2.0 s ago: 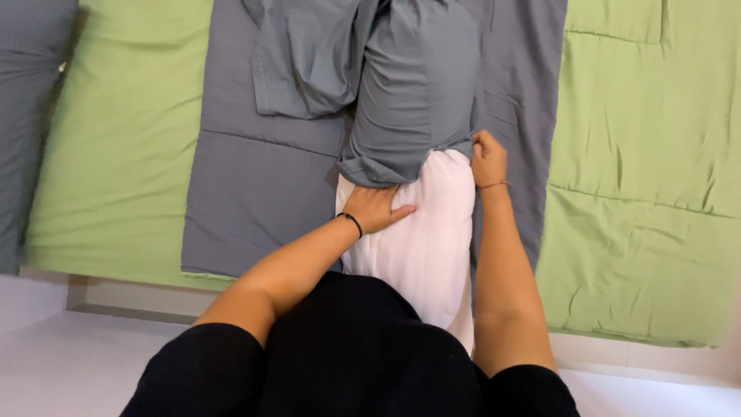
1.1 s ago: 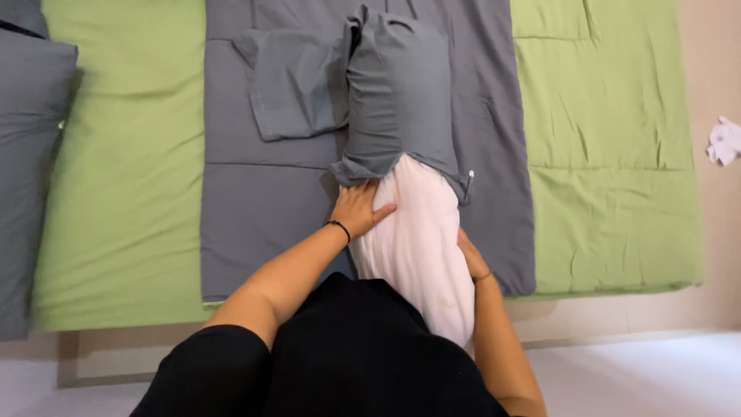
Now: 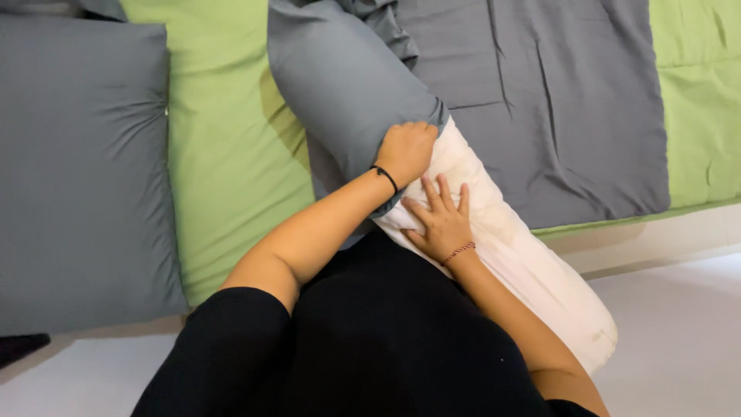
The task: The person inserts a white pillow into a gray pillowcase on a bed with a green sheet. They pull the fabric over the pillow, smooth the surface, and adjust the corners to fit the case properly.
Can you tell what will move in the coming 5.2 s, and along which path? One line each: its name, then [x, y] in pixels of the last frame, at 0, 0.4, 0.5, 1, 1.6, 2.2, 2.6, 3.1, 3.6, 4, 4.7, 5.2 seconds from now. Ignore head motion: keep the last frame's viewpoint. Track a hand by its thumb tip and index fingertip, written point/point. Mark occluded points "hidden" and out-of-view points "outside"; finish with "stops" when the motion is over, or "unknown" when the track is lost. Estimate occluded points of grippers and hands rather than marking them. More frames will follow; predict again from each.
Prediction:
white bolster pillow: [486, 226] [479, 221] [482, 219] [444, 221] [461, 199] [430, 199] [433, 201] [439, 203] [464, 172] [467, 174] [467, 174] [437, 206]
gray pillowcase: [353, 93] [351, 107] [345, 106] [343, 112] [354, 92] [338, 83] [343, 85] [355, 90] [355, 82] [354, 84] [352, 75] [352, 96]
left hand: [431, 145]/[428, 138] [413, 190]/[415, 187] [402, 188]/[406, 184] [408, 198]/[410, 193] [394, 128]/[381, 88] [385, 139]/[372, 104] [388, 144]/[378, 111] [353, 130]/[341, 102] [309, 93]/[307, 94] [345, 150]/[343, 151] [332, 92]/[331, 78] [336, 66]/[333, 36]
right hand: [405, 231]/[405, 200] [394, 233]/[396, 205] [405, 215]/[402, 195] [414, 143]/[411, 136] [465, 118]/[467, 115] [352, 70]/[354, 67] [369, 83]/[371, 83] [401, 91]/[403, 89] [360, 166]/[353, 119] [369, 160]/[364, 125] [366, 153]/[359, 123] [393, 117]/[394, 116]

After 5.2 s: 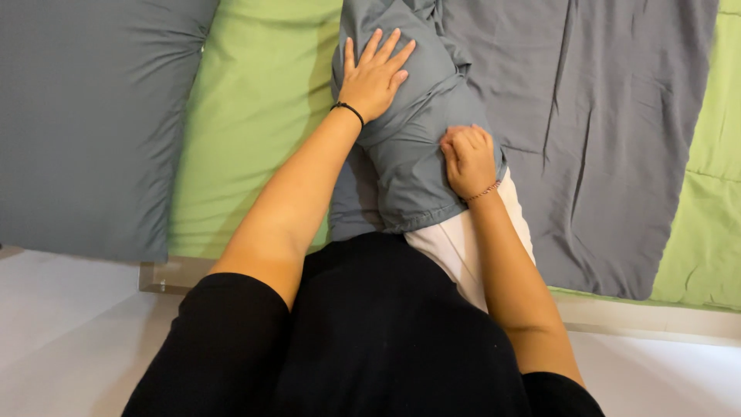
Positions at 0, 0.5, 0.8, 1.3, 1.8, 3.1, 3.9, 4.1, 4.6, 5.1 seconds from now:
white bolster pillow: [457, 246] [465, 259] [466, 270] [486, 262] [484, 253] [589, 222] [579, 216] [537, 232] [512, 218] [564, 212]
gray pillowcase: [411, 110] [419, 119] [420, 127] [421, 130] [424, 124] [419, 134] [418, 149] [407, 137] [396, 132] [405, 127]
left hand: [405, 73]/[413, 42] [399, 73]/[407, 42] [393, 74]/[403, 43] [387, 80]/[395, 48] [385, 85]/[392, 53] [465, 177]/[449, 164] [460, 154]/[451, 131] [453, 154]/[446, 129] [452, 158]/[442, 134] [369, 33]/[348, 1]
right hand: [446, 146]/[447, 146] [464, 212]/[458, 196] [460, 227]/[460, 223] [510, 180]/[499, 167] [510, 201]/[506, 197] [503, 267]/[487, 225] [494, 259]/[483, 229] [512, 176]/[507, 174] [502, 147]/[498, 144] [450, 221]/[440, 190]

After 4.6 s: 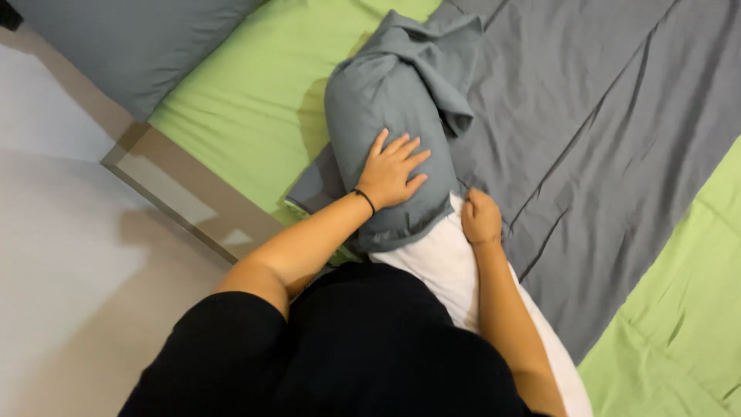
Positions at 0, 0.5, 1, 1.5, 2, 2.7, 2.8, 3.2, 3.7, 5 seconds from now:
white bolster pillow: [446, 261] [486, 265] [472, 261] [463, 253] [470, 255] [470, 247] [469, 247] [475, 255] [444, 271] [435, 255]
gray pillowcase: [391, 133] [402, 137] [379, 127] [385, 134] [383, 139] [382, 134] [377, 134] [382, 135] [386, 150] [386, 160]
left hand: [422, 176]/[425, 152] [417, 58]/[415, 26] [317, 101]/[301, 81] [363, 127]/[360, 124] [352, 126]/[352, 123] [360, 171]/[358, 172] [362, 181]/[360, 182] [378, 190]/[376, 189] [381, 121]/[377, 92] [392, 133]/[397, 107]
right hand: [470, 199]/[468, 195] [391, 226]/[398, 194] [385, 230]/[392, 198] [370, 203]/[377, 164] [374, 208]/[381, 169] [379, 203]/[387, 168] [379, 202]/[387, 169] [380, 201]/[392, 172] [424, 143]/[419, 136] [425, 131]/[422, 131]

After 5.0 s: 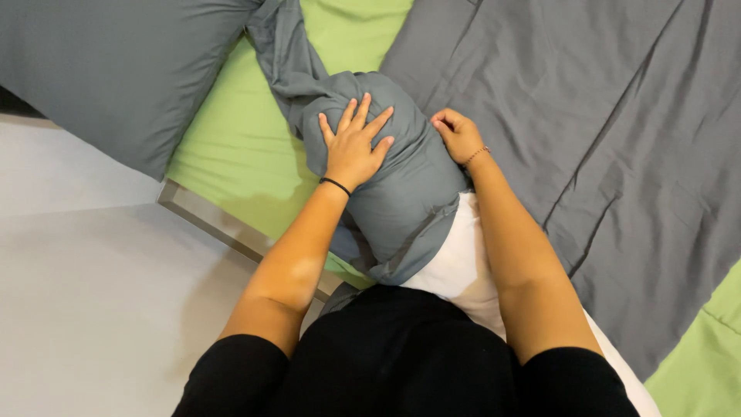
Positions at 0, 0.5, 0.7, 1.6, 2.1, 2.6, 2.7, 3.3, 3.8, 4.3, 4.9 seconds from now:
white bolster pillow: [463, 266] [473, 267] [475, 277] [498, 288] [492, 325] [490, 305] [494, 301] [504, 373] [525, 348] [535, 323] [526, 301]
gray pillowcase: [394, 168] [387, 169] [386, 167] [374, 172] [388, 174] [385, 182] [383, 176] [424, 156] [385, 191] [386, 168] [387, 180]
left hand: [391, 142]/[391, 112] [386, 131]/[390, 108] [386, 129]/[389, 106] [378, 130]/[382, 104] [374, 134]/[377, 105] [365, 142]/[366, 111] [363, 146]/[356, 114] [387, 224]/[360, 182] [397, 235]/[380, 205] [416, 179]/[412, 179] [444, 260]/[441, 257]
right hand: [435, 124]/[433, 124] [475, 186]/[462, 171] [474, 191]/[466, 183] [410, 261]/[404, 251] [462, 278]/[445, 264] [498, 233]/[490, 229] [509, 231]/[501, 226] [498, 353]/[544, 374] [436, 309]/[453, 268] [427, 300]/[445, 256] [427, 289]/[436, 251]

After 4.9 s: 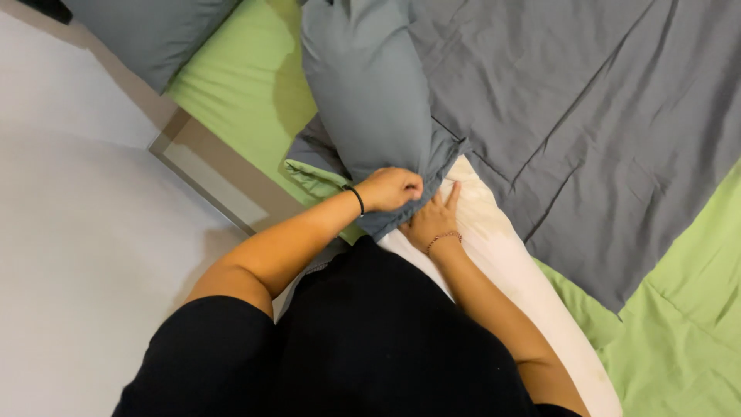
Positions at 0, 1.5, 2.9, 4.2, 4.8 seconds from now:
white bolster pillow: [486, 237] [386, 227] [399, 263] [460, 277] [492, 291]
gray pillowcase: [376, 104] [355, 92] [358, 108] [369, 115] [361, 140]
left hand: [417, 191]/[415, 189] [333, 126]/[332, 109] [354, 50]/[363, 34] [317, 41]/[309, 10] [325, 77]/[322, 58]
right hand: [397, 220]/[411, 188] [408, 138]/[408, 136] [443, 202]/[435, 189] [492, 290]/[487, 312] [490, 246]/[483, 230]

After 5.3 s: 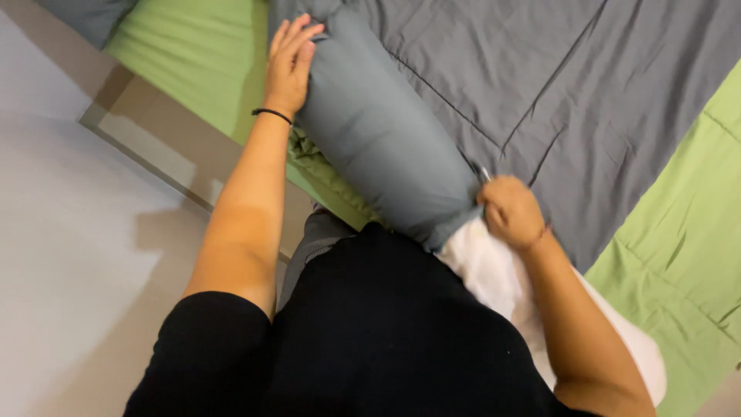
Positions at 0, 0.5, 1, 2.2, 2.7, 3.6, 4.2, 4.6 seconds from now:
white bolster pillow: [498, 272] [510, 275] [562, 216] [517, 239] [521, 236] [390, 195] [371, 184] [383, 189]
gray pillowcase: [376, 127] [386, 120] [406, 47] [383, 42] [387, 60] [307, 34] [314, 33] [326, 44]
left hand: [315, 45]/[320, 29] [315, 107]/[278, 89] [333, 66]/[304, 36] [473, 122]/[463, 105] [494, 176]/[473, 168] [374, 145]/[387, 113] [374, 147]/[388, 119] [373, 150]/[389, 125]
right hand: [489, 203]/[481, 203] [523, 198]/[514, 197] [502, 230]/[524, 251] [419, 212]/[446, 162] [415, 207]/[441, 175] [308, 15]/outside [328, 10]/[331, 6] [366, 64]/[366, 62]

